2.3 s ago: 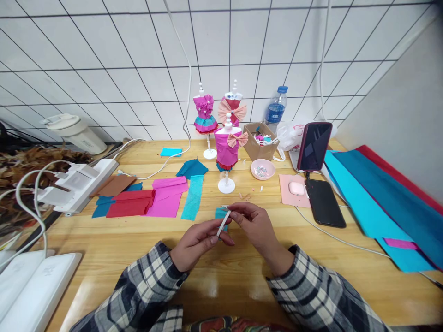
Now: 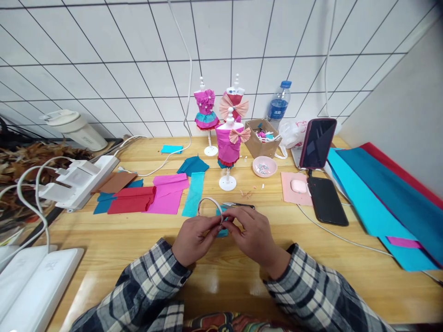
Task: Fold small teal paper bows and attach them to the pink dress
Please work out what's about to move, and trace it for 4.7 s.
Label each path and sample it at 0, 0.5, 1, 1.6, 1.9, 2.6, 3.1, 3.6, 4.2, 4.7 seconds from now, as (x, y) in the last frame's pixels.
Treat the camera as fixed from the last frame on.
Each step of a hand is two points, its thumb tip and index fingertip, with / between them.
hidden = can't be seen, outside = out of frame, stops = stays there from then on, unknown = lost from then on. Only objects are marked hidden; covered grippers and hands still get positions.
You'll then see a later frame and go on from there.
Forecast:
thin white tape roll: (210, 212) (212, 211) (209, 214) (213, 216) (211, 213) (190, 196) stops
left hand: (220, 228)/(226, 219) (220, 225)/(226, 219) (220, 229)/(222, 226) (213, 223)/(215, 223) (208, 221)/(212, 223) (217, 229)/(218, 227) (216, 227)/(220, 235) (212, 232)/(224, 225) (220, 227)/(225, 230) (216, 226)/(222, 232)
right hand: (225, 224)/(222, 218) (228, 221)/(225, 211) (226, 225)/(222, 221) (231, 224)/(230, 224) (229, 230)/(225, 233) (226, 226)/(226, 229) (231, 217)/(229, 212) (225, 228)/(222, 222) (224, 224)/(220, 226) (223, 231)/(215, 226)

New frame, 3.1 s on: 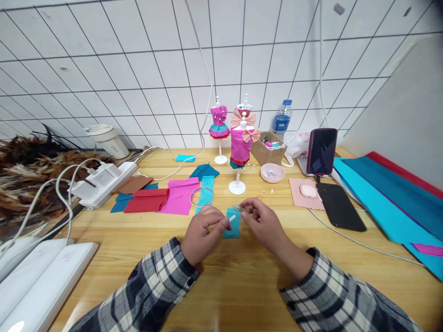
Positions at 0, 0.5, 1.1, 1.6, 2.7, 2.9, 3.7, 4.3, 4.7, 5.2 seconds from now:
short white tape strip: (231, 219) (232, 215) (232, 217) (230, 215) (236, 218) (239, 218) (277, 133) hidden hidden hidden
left hand: (229, 220)/(232, 230) (225, 226)/(236, 220) (233, 223)/(236, 228) (229, 221)/(234, 230) (232, 229)/(239, 232) (233, 233)/(243, 236) (229, 239)/(241, 234) (217, 214)/(221, 223) (224, 221)/(228, 230) (230, 222)/(230, 234)
right hand: (243, 213)/(241, 209) (237, 222)/(234, 218) (236, 220)/(232, 222) (236, 225)/(228, 222) (241, 219)/(239, 220) (243, 217)/(241, 217) (281, 135)/(277, 133) (251, 205)/(244, 202) (231, 224)/(226, 221) (237, 221)/(237, 224)

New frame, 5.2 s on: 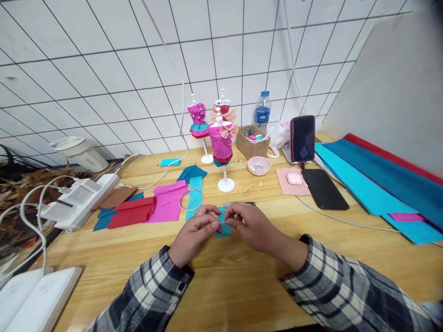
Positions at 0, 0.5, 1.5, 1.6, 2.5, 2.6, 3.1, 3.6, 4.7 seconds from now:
black thread snips: (239, 204) (239, 204) (239, 204) (239, 204) (236, 202) (238, 196) (246, 195) stops
left hand: (219, 223)/(220, 234) (207, 213)/(210, 222) (257, 239)/(252, 234) (255, 238)/(251, 234) (226, 235)/(229, 233) (227, 236)/(229, 233) (225, 234)/(227, 230) (225, 231)/(227, 232) (226, 228)/(230, 228)
right hand: (227, 220)/(226, 223) (250, 200)/(244, 201) (264, 207)/(262, 211) (270, 201)/(267, 203) (239, 202)/(241, 203) (241, 197)/(243, 198) (231, 229)/(231, 232) (232, 228)/(235, 231) (233, 225)/(234, 227)

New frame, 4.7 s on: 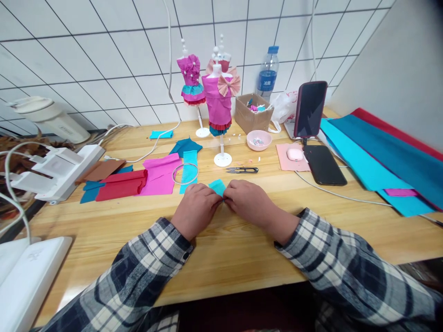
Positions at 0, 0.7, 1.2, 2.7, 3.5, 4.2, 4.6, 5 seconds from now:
small teal paper piece: (218, 188) (221, 188) (223, 189) (224, 192) (225, 194) (227, 197) (226, 199) (222, 198)
left hand: (220, 201)/(224, 201) (221, 200)/(224, 200) (222, 199)/(222, 201) (224, 200)/(224, 201) (223, 199)/(225, 197) (223, 198)/(224, 200) (223, 198)/(223, 198) (223, 201)/(224, 191)

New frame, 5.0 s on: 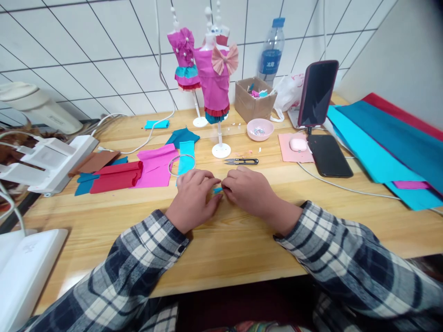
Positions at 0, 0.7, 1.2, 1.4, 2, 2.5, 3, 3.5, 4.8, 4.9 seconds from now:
small teal paper piece: (218, 191) (219, 191) (209, 179) (210, 179) (216, 178) (218, 177) (220, 178) (219, 177) hidden hidden
left hand: (220, 193)/(221, 184) (215, 191)/(219, 193) (206, 182)/(206, 183) (206, 182)/(206, 184) (215, 183)/(215, 187) (217, 183)/(216, 187) (216, 185)/(219, 188) (213, 181)/(216, 181) (221, 203)/(226, 205) (220, 197)/(223, 199)
right hand: (226, 188)/(228, 190) (224, 190)/(225, 193) (251, 178)/(248, 178) (251, 178)/(249, 178) (218, 182)/(219, 186) (218, 180)/(218, 185) (217, 181)/(220, 187) (217, 185)/(221, 182) (232, 196)/(234, 200) (232, 194)/(233, 198)

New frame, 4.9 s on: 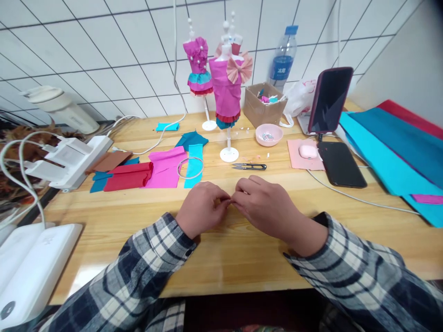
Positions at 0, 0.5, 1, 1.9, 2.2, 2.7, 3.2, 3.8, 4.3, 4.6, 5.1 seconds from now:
small teal paper piece: hidden (228, 186) (233, 192) (228, 194) (226, 197) (229, 194) (230, 198) (230, 193) (229, 197) (229, 193) (232, 200)
left hand: (227, 201)/(230, 203) (226, 189)/(228, 191) (228, 193)/(228, 202) (226, 196)/(225, 207) (224, 196)/(223, 207) (229, 197)/(230, 200) (230, 199)/(230, 201) (227, 197)/(231, 196) (227, 198)/(229, 198) (224, 197)/(228, 197) (225, 204)/(228, 205)
right hand: (239, 199)/(241, 203) (232, 192)/(229, 192) (228, 195)/(226, 190) (227, 200)/(226, 197) (231, 195)/(226, 176) (232, 195)/(233, 194) (232, 195)/(234, 196) (230, 193)/(232, 194) (230, 194)/(234, 196) (229, 195)/(228, 176) (229, 203)/(227, 200)

